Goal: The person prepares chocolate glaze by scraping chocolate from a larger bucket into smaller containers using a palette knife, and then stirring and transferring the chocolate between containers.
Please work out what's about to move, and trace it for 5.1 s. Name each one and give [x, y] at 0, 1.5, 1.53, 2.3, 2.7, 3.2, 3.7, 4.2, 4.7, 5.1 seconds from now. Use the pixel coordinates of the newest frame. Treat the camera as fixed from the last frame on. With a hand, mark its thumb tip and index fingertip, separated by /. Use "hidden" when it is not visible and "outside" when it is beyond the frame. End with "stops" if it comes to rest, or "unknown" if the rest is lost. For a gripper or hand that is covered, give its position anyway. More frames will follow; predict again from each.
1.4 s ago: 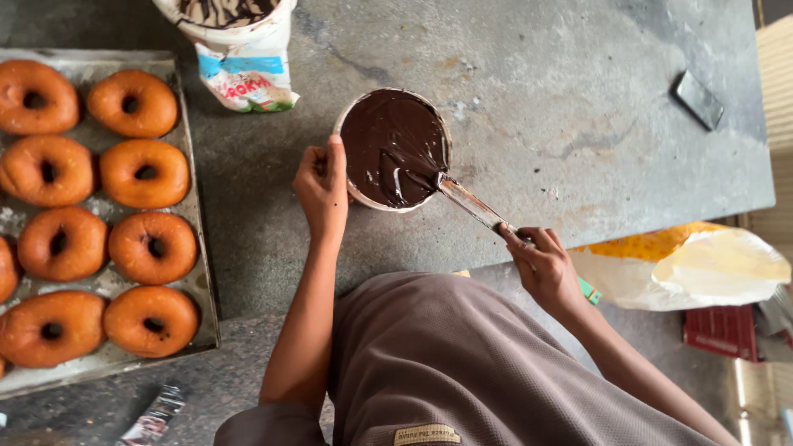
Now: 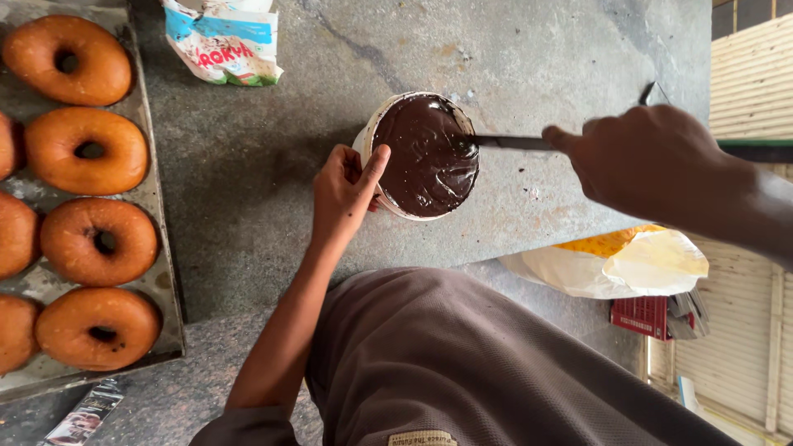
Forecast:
palette knife with green handle: [582, 145] [537, 266] [544, 266] [542, 222] [541, 231] [573, 233] [578, 229] [558, 254] [543, 236] [531, 254]
white tub full of chocolate glaze: [421, 156] [407, 161] [407, 161] [412, 179] [412, 180] [409, 176] [409, 179] [411, 178] [408, 181] [404, 183]
left hand: [380, 147]/[365, 168] [368, 144]/[347, 153] [369, 144]/[348, 154] [366, 180]/[355, 193] [376, 126]/[355, 144] [370, 139]/[352, 155] [363, 167]/[356, 185] [366, 168]/[359, 188] [367, 170]/[357, 186] [360, 167]/[351, 185]
right hand: [580, 162]/[553, 129] [535, 279]/[524, 257] [540, 278]/[530, 256] [538, 239]/[538, 213] [530, 241]/[530, 212] [563, 233]/[548, 211] [581, 239]/[544, 208] [552, 260]/[533, 241] [544, 248]/[530, 218] [525, 269]/[503, 249]

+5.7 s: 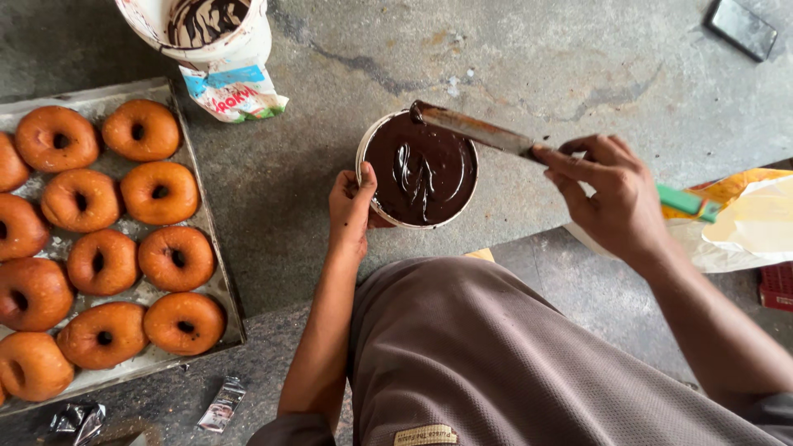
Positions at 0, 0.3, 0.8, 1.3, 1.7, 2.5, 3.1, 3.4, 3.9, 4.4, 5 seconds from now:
palette knife with green handle: [551, 157] [523, 195] [529, 202] [551, 238] [580, 248] [560, 218] [540, 199] [515, 184] [546, 216] [474, 270] [264, 378]
white tub full of chocolate glaze: [418, 168] [416, 166] [435, 166] stops
white and blue milk pouch: [234, 93] [234, 93] [234, 93] [234, 93] [234, 93] [322, 43] outside outside stops
left hand: [369, 166]/[368, 185] [363, 162]/[366, 179] [382, 137]/[384, 157] [316, 133]/[312, 145] [240, 111]/[179, 109] [297, 41]/[291, 45] outside outside [217, 231]/[210, 229] [269, 344]/[243, 326] [134, 421]/[107, 397]
right hand: [552, 169]/[540, 158] [523, 213]/[518, 186] [527, 219]/[525, 191] [550, 251]/[542, 226] [584, 268]/[574, 243] [560, 231]/[556, 206] [545, 207]/[545, 187] [526, 205]/[524, 182] [545, 227]/[540, 200] [485, 275]/[469, 243] [265, 388]/[261, 344]

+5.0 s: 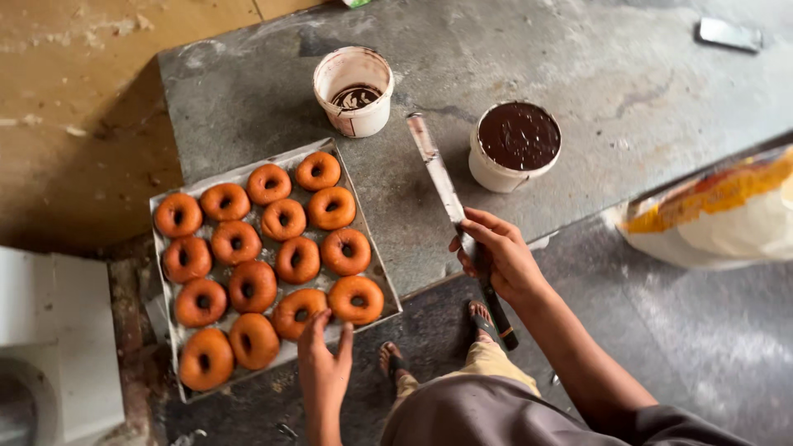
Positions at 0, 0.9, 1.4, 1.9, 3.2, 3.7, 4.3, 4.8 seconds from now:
palette knife with green handle: [461, 229] [538, 232] [566, 218] [431, 186] [342, 189] [404, 236] [585, 233] [570, 160]
chocolate-crusted bucket with yellow label: hidden hidden hidden outside outside outside [504, 189] [454, 159]
left hand: [349, 326]/[328, 313] [385, 326]/[354, 301] [430, 282]/[397, 259] [100, 189]/[93, 180] outside [86, 206]/[62, 191] [431, 203]/[421, 200] [404, 196]/[394, 196]
right hand: [467, 223]/[455, 212] [549, 228]/[534, 217] [572, 208]/[555, 200] [440, 187]/[430, 181] [328, 177]/[333, 177] [407, 238]/[404, 223] [536, 239]/[507, 205] [536, 176]/[506, 165]

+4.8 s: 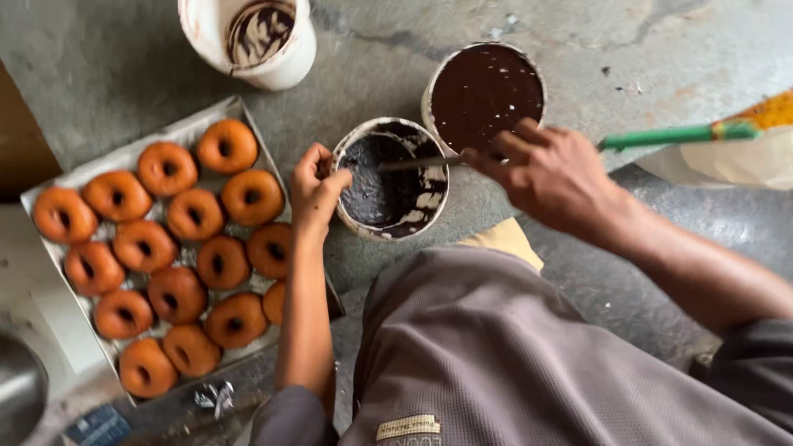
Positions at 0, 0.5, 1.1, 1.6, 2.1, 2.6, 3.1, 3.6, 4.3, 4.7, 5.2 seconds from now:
palette knife with green handle: [545, 149] [477, 25] [423, 9] outside outside [360, 5] [373, 1] [400, 9] [360, 14] outside outside
chocolate-crusted bucket with yellow label: [390, 178] [412, 166] [378, 155] [371, 140] [366, 131] [363, 120] [347, 109] [336, 103] [348, 123] [339, 105] [364, 109]
left hand: [346, 174]/[333, 175] [360, 182]/[343, 195] [358, 184]/[348, 205] [334, 112]/[342, 116] [322, 96]/[329, 103] [343, 105]/[344, 111] [334, 101]/[329, 104] [335, 97]/[319, 99] [324, 89]/[319, 99] [327, 105]/[327, 119] [349, 78]/[337, 110]
right hand: [501, 166]/[466, 150] [433, 91]/[391, 95] [422, 73]/[383, 79] [403, 85]/[361, 93] [386, 65]/[350, 61] [390, 36]/[341, 49] [391, 18]/[349, 36] [407, 30]/[360, 38] [374, 51]/[328, 65] [416, 36]/[373, 31] [412, 23]/[379, 27]

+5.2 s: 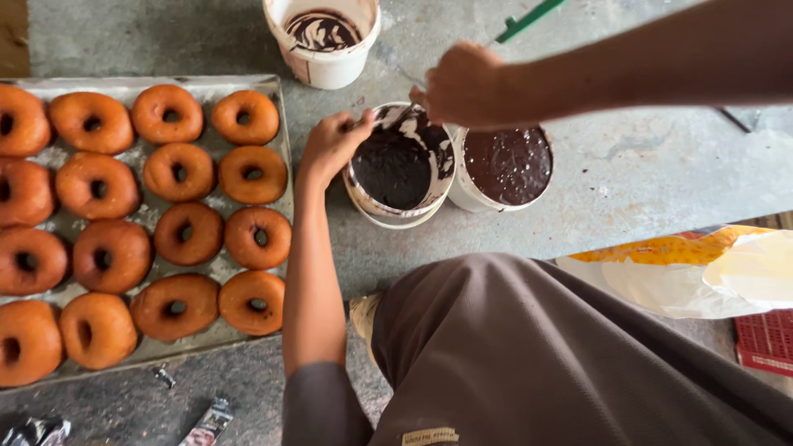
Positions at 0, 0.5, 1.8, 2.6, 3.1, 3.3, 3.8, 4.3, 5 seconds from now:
palette knife with green handle: [465, 64] [522, 69] [455, 54] [426, 39] [475, 49] [454, 52] [487, 59] [497, 53] [513, 164]
chocolate-crusted bucket with yellow label: [399, 161] [383, 138] [390, 145] [391, 140] [404, 153] [404, 144] [409, 151] [405, 144] [385, 139]
left hand: [377, 119]/[350, 142] [339, 112]/[330, 150] [361, 151]/[327, 152] [364, 97]/[325, 87] [382, 144]/[352, 155] [380, 106]/[358, 90] [370, 132]/[356, 117] [364, 129]/[351, 116] [336, 149]/[315, 128]
right hand: [457, 95]/[423, 85] [471, 103]/[440, 74] [441, 93]/[432, 81] [424, 77]/[396, 65] [447, 91]/[430, 77] [452, 89]/[414, 73] [458, 101]/[460, 82] [467, 94]/[440, 69] [509, 180]/[489, 154]

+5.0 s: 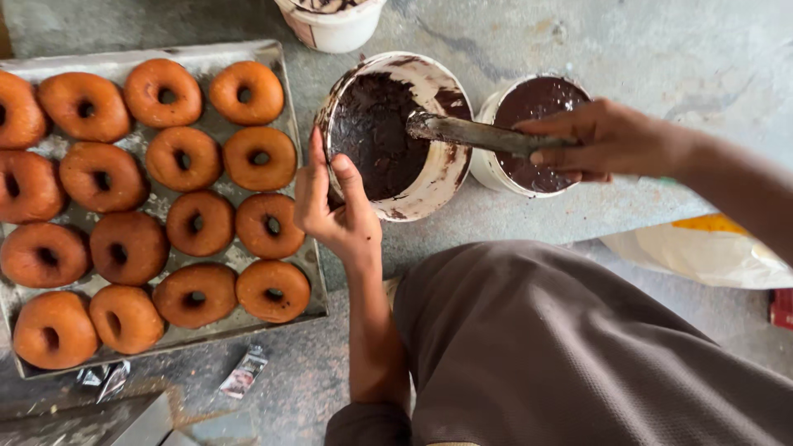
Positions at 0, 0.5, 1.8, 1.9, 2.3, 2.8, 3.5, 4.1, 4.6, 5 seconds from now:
palette knife with green handle: [545, 147] [593, 157] [590, 164] [604, 150] [579, 195] [509, 180] [528, 182] [522, 212] [571, 176] [637, 159]
chocolate-crusted bucket with yellow label: [393, 136] [452, 137] [461, 151] [456, 155] [430, 166] [380, 128] [370, 127] [375, 122] [379, 113] outside
left hand: [337, 153]/[312, 130] [399, 151]/[371, 118] [421, 143]/[393, 120] [418, 138]/[395, 117] [428, 151]/[417, 126] [326, 129]/[309, 115] [326, 137]/[306, 126] [331, 133]/[311, 123] [352, 128]/[344, 135] outside
right hand: [540, 167]/[516, 133] [590, 158]/[575, 145] [587, 174]/[568, 164] [604, 167]/[594, 140] [553, 197]/[529, 171] [494, 189]/[461, 161] [517, 192]/[497, 162] [512, 221]/[484, 187] [571, 190]/[556, 156] [649, 159]/[619, 145]

